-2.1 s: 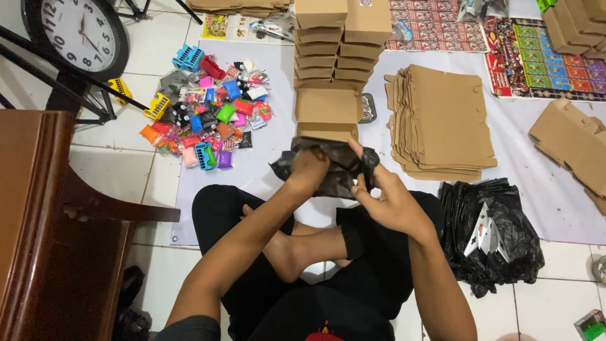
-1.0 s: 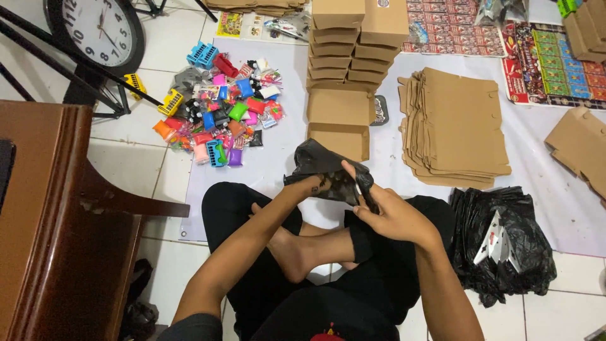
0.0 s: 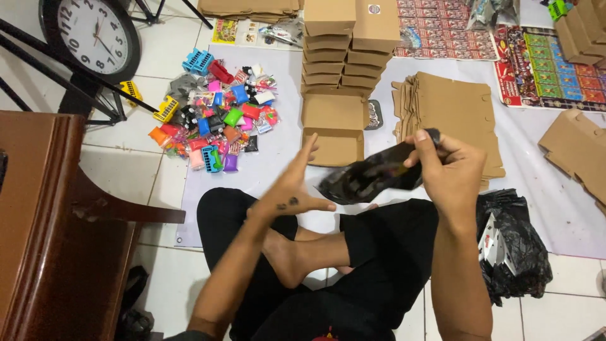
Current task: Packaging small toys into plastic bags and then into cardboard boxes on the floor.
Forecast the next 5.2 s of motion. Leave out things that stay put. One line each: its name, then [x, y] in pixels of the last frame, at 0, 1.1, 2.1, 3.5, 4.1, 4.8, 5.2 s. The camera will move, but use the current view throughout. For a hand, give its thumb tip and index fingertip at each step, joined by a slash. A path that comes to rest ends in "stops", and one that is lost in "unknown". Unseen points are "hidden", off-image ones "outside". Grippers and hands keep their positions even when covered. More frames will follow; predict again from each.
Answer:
black plastic bag: [371, 176] [358, 160] [345, 150] [360, 147] [356, 167] [360, 187] [349, 183]
left hand: [339, 210]/[315, 131] [344, 159]/[338, 154] [333, 145]/[326, 137] [341, 146]/[359, 141] [352, 156]/[346, 130] [352, 173]/[357, 141] [343, 164]/[353, 156]
right hand: [422, 131]/[412, 134] [385, 152]/[387, 122] [368, 128]/[368, 114] [368, 142]/[386, 100] [356, 153]/[356, 156] [378, 164]/[364, 163] [365, 181]/[360, 165]

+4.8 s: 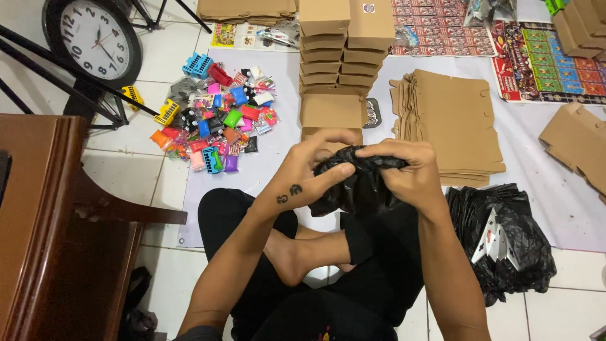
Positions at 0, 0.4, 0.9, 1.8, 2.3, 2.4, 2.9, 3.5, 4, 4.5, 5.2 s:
black plastic bag: [358, 182] [348, 179] [354, 180] [356, 178] [359, 172] [358, 166] [360, 164] [362, 168] [361, 161] [353, 147] [342, 105]
left hand: [350, 168]/[354, 136] [341, 159]/[351, 152] [335, 164]/[343, 157] [324, 152]/[341, 147] [325, 176]/[341, 153] [329, 171]/[342, 150] [304, 158]/[340, 151] [327, 152]/[339, 143] [313, 145]/[339, 143] [313, 142]/[332, 135] [303, 102]/[314, 89]
right hand: [376, 159]/[362, 158] [363, 176]/[358, 160] [376, 162]/[363, 157] [385, 156]/[380, 148] [396, 166]/[387, 151] [381, 174]/[381, 146] [406, 151]/[397, 142] [392, 152]/[396, 130] [408, 143]/[403, 142] [390, 147]/[383, 132] [376, 104]/[373, 96]

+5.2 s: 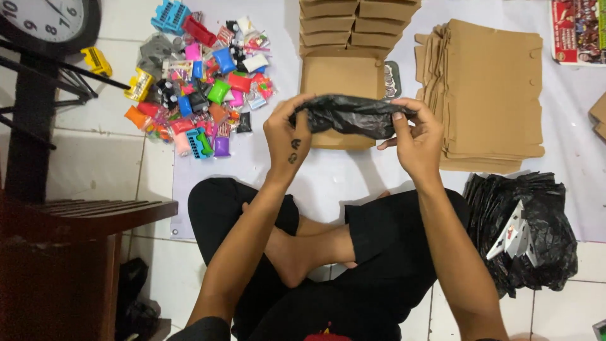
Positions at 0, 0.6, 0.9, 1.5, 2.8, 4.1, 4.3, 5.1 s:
black plastic bag: [350, 117] [348, 171] [347, 177] [357, 180] [350, 142] [339, 130] stops
left hand: [300, 112]/[314, 96] [323, 158]/[348, 136] [347, 207]/[365, 195] [336, 219]/[336, 208] [338, 137]/[341, 134] [329, 121]/[328, 128] [329, 124]/[321, 123] [321, 105]/[311, 111]
right hand: [395, 114]/[392, 103] [340, 165]/[338, 146] [359, 180]/[352, 144] [364, 173]/[365, 151] [369, 145]/[351, 134] [354, 135]/[353, 128] [352, 135]/[355, 122] [351, 129]/[354, 122]

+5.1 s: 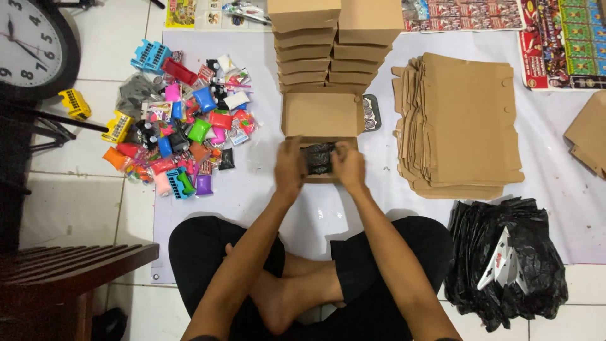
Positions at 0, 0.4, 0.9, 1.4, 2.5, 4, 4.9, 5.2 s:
black plastic bag: [319, 158] [321, 161] [326, 193] [318, 230] [291, 210] [308, 202] [325, 262] [332, 266]
brown cardboard box with hinged lid: [321, 135] [320, 142] [322, 166] [336, 187] [287, 183] [303, 174] [338, 204] [340, 221]
small square sticker with round logo: hidden hidden hidden hidden hidden [401, 144] [330, 278] [328, 265]
left hand: [301, 137]/[292, 141] [294, 160]/[282, 149] [287, 167]/[282, 160] [283, 196]/[291, 187] [243, 193]/[248, 182] [260, 182]/[266, 178] [265, 210]/[270, 223] [255, 234]/[269, 238]
right hand: [334, 155]/[337, 149] [351, 166]/[355, 157] [374, 200]/[374, 184] [313, 263]/[307, 245] [401, 133]/[401, 121] [410, 146]/[408, 147] [336, 307]/[336, 283] [458, 261]/[465, 244]

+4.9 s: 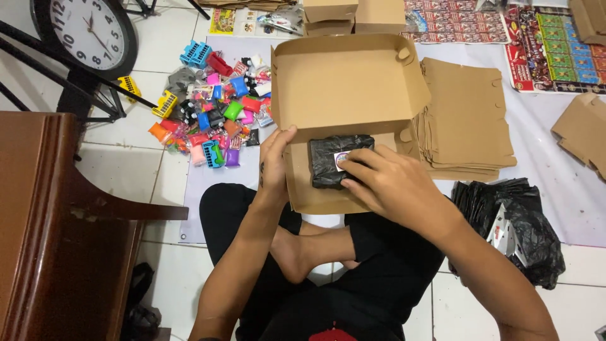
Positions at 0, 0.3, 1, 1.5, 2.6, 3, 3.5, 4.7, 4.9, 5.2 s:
black plastic bag: [337, 161] [342, 167] [346, 179] [344, 182] [344, 181] [345, 181] [343, 182] [346, 180] stops
brown cardboard box with hinged lid: [348, 126] [350, 131] [354, 144] [352, 147] [352, 145] [353, 147] [351, 148] [355, 146] stops
small square sticker with round logo: [342, 161] [339, 166] [343, 181] [341, 182] [341, 181] [342, 182] [340, 182] [344, 180] stops
left hand: [290, 126]/[293, 138] [283, 136]/[293, 143] [305, 154]/[305, 145] [305, 153]/[307, 145] [312, 151]/[308, 145] [310, 150]/[306, 144] [309, 152]/[307, 146] [313, 150]/[311, 141] stops
right hand: [347, 182]/[346, 169] [440, 136]/[444, 119] [392, 147]/[400, 154] [386, 152]/[391, 150] [390, 156]/[390, 146] [391, 155]/[392, 147] [389, 158]/[390, 146] [393, 155]/[393, 141] [393, 154]/[394, 141] [405, 148]/[398, 145]

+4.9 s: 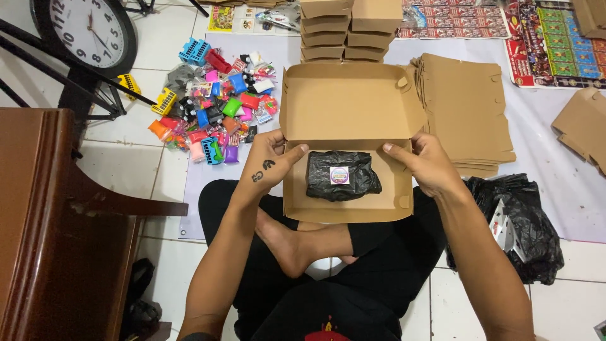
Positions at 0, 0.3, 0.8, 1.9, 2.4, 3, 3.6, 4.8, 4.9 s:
black plastic bag: [342, 175] [345, 176] [343, 172] [329, 188] hidden hidden hidden hidden hidden
brown cardboard box with hinged lid: [350, 142] [352, 141] [349, 134] [356, 164] [358, 158] [362, 154] [355, 156] [403, 128] [398, 129]
left hand: [308, 146]/[306, 136] [313, 146]/[308, 133] [278, 128]/[284, 113] [284, 138]/[273, 114] [275, 148]/[277, 133] [279, 146]/[284, 115] [260, 141]/[279, 107] [306, 112]/[306, 100] [310, 113]/[305, 105]
right hand: [389, 149]/[389, 136] [401, 143]/[394, 140] [413, 129]/[399, 122] [443, 152]/[415, 145] [454, 156]/[416, 145] [468, 176]/[422, 148] [400, 195]/[425, 143] [402, 154]/[407, 142] [398, 155]/[404, 142]

